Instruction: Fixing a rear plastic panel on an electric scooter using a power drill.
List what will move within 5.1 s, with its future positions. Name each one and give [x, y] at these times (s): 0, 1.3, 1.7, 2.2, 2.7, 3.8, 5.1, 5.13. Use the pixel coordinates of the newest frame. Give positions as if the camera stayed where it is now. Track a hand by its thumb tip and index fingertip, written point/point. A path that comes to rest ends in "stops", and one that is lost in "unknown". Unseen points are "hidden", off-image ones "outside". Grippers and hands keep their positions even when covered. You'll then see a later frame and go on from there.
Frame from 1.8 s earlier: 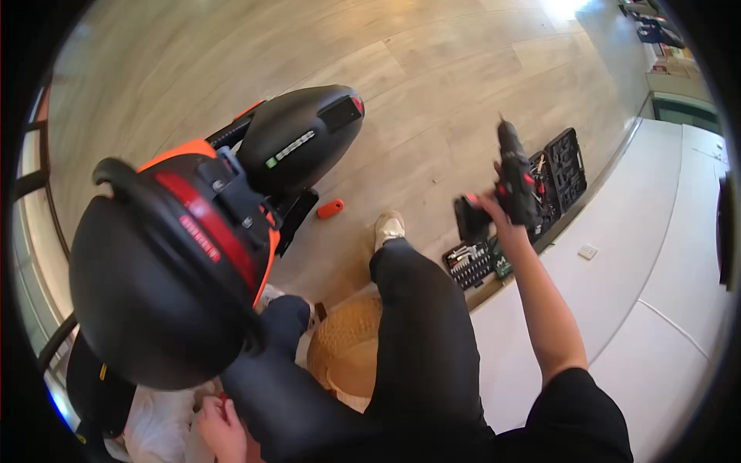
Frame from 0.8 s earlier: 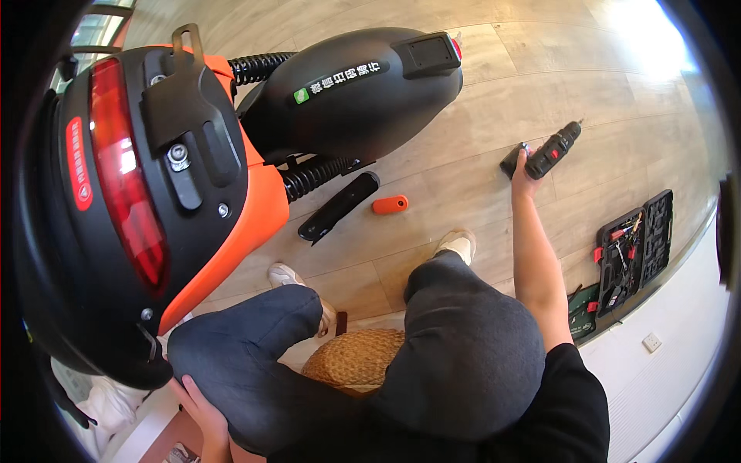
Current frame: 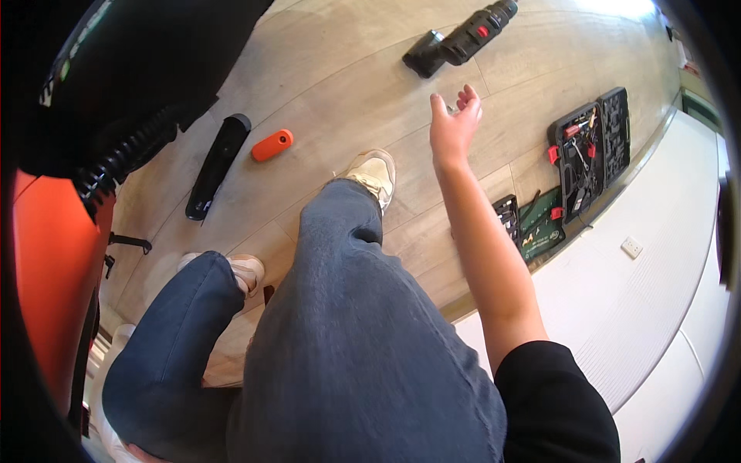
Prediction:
long black plastic panel: [218, 166] [231, 178] [317, 245] [217, 274] [208, 245] [210, 217] [213, 191] [214, 187]
left hand: [131, 442]/[125, 422] [133, 439]/[122, 418] [224, 430]/[191, 401] [160, 218]/[182, 225] [138, 224]/[179, 223] [167, 256]/[161, 205] [172, 236]/[148, 184] [175, 230]/[149, 180]
right hand: [435, 97]/[466, 89] [326, 171]/[302, 128] [549, 104]/[507, 41] [314, 140]/[337, 161] [286, 62]/[348, 124] [271, 118]/[313, 140] [271, 119]/[270, 125] [275, 118]/[277, 116]

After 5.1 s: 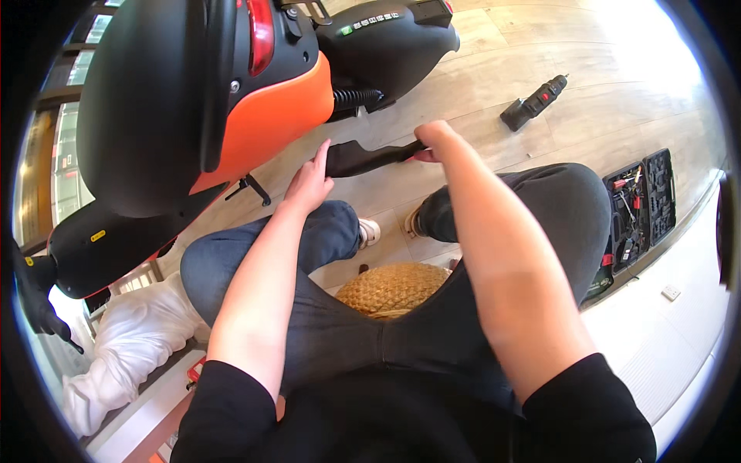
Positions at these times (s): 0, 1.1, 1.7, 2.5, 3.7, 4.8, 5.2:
long black plastic panel: [373, 157] [359, 131] [362, 126] [358, 126] [354, 137] [354, 194] [353, 157]
left hand: [325, 179]/[322, 138] [293, 142]/[297, 140] [296, 138]/[300, 135] [301, 133]/[306, 127] [296, 145]/[308, 138] [314, 192]/[320, 195] [303, 158]/[310, 161]
right hand: [418, 134]/[418, 135] [392, 137]/[404, 109] [393, 128]/[405, 105] [393, 124]/[402, 111] [388, 146]/[391, 122] [399, 193]/[405, 184] [394, 157]/[403, 142]

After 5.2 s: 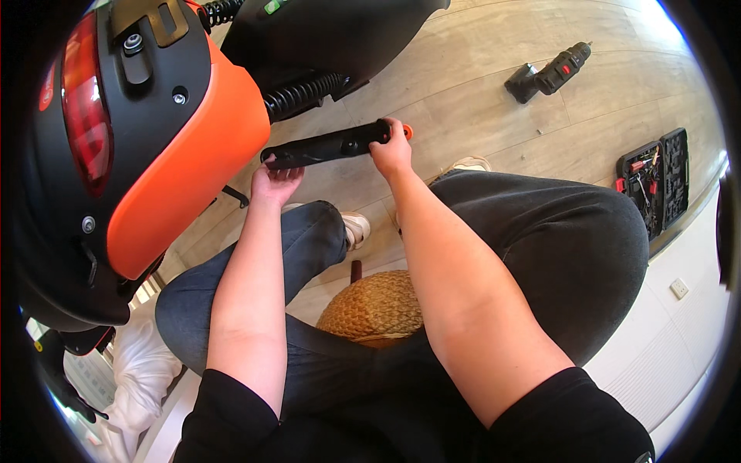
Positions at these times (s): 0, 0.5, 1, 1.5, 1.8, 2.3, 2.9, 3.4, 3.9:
long black plastic panel: [326, 146] [325, 121] [325, 113] stops
left hand: [270, 156]/[279, 156] [253, 143]/[270, 135] [263, 137]/[268, 129] [258, 132]/[266, 126] [254, 128]/[264, 123] stops
right hand: [375, 142]/[384, 121] [370, 114]/[377, 93] [369, 94]/[371, 87] [368, 91]/[372, 82] [365, 97]/[372, 79] [361, 101]/[375, 83] [360, 100]/[375, 85] [358, 101]/[373, 87] [362, 96]/[375, 84]

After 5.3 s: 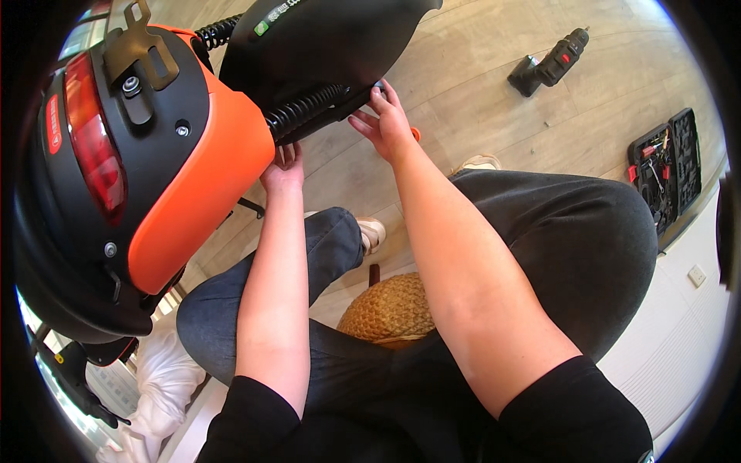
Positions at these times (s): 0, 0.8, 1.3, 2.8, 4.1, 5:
long black plastic panel: [330, 117] [347, 113] [341, 115] [356, 97] [351, 103] [365, 124]
left hand: [271, 145]/[272, 139] [276, 138]/[284, 128] [276, 143]/[281, 133] [294, 126]/[288, 121] [294, 134]/[287, 127] [297, 133]/[307, 121]
right hand: [377, 89]/[382, 83] [390, 87]/[384, 86] [380, 96]/[386, 101] outside [610, 245]/[658, 203] [607, 243]/[656, 201]

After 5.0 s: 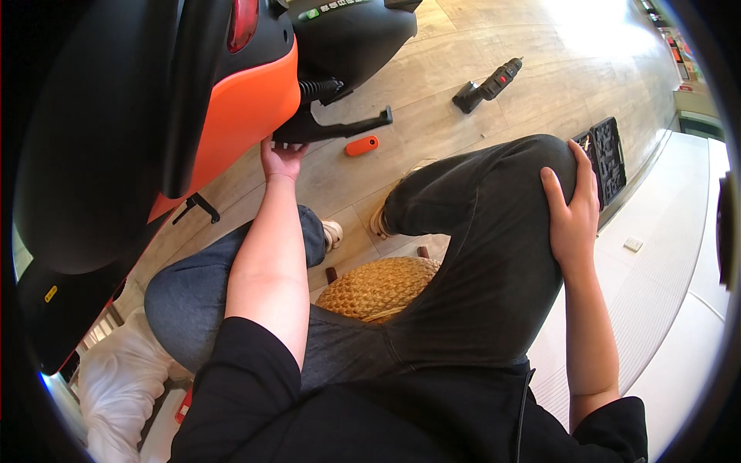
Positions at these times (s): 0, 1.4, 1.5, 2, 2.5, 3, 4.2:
long black plastic panel: [329, 130] [332, 189] [337, 189] [336, 164] [344, 165] [358, 161] [358, 176]
left hand: [269, 131]/[275, 123] [234, 184]/[258, 176] [242, 183]/[264, 174] [266, 184]/[266, 172] [280, 190]/[279, 179] [300, 189]/[291, 188] [335, 186]/[318, 170]
right hand: [550, 170]/[576, 144] [407, 192]/[416, 187] [407, 185]/[423, 187] [411, 152]/[425, 159] [416, 156]/[431, 156] [436, 144]/[438, 142] [425, 113]/[423, 112]

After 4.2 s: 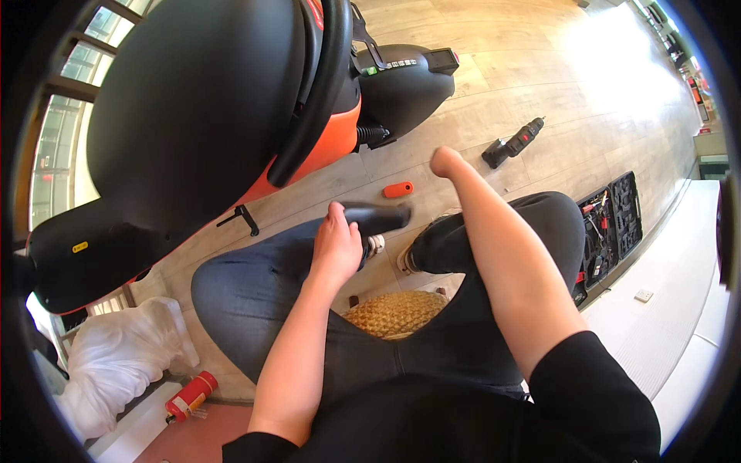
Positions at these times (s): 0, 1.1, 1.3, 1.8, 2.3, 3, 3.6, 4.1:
long black plastic panel: [373, 218] [346, 240] [342, 241] [345, 243] [350, 242] [379, 229] [375, 235] [371, 236]
left hand: [353, 225]/[340, 211] [335, 245]/[326, 237] [333, 247]/[323, 238] [334, 248]/[325, 239] [336, 247]/[325, 239] [355, 245]/[344, 232] [355, 254]/[346, 243] [355, 252]/[348, 241]
right hand: [434, 167]/[433, 167] [351, 156]/[353, 152] [353, 157]/[354, 153] [352, 157]/[352, 151] [352, 156]/[353, 151] [430, 222]/[429, 223] [474, 224]/[479, 213] [483, 194]/[484, 189]

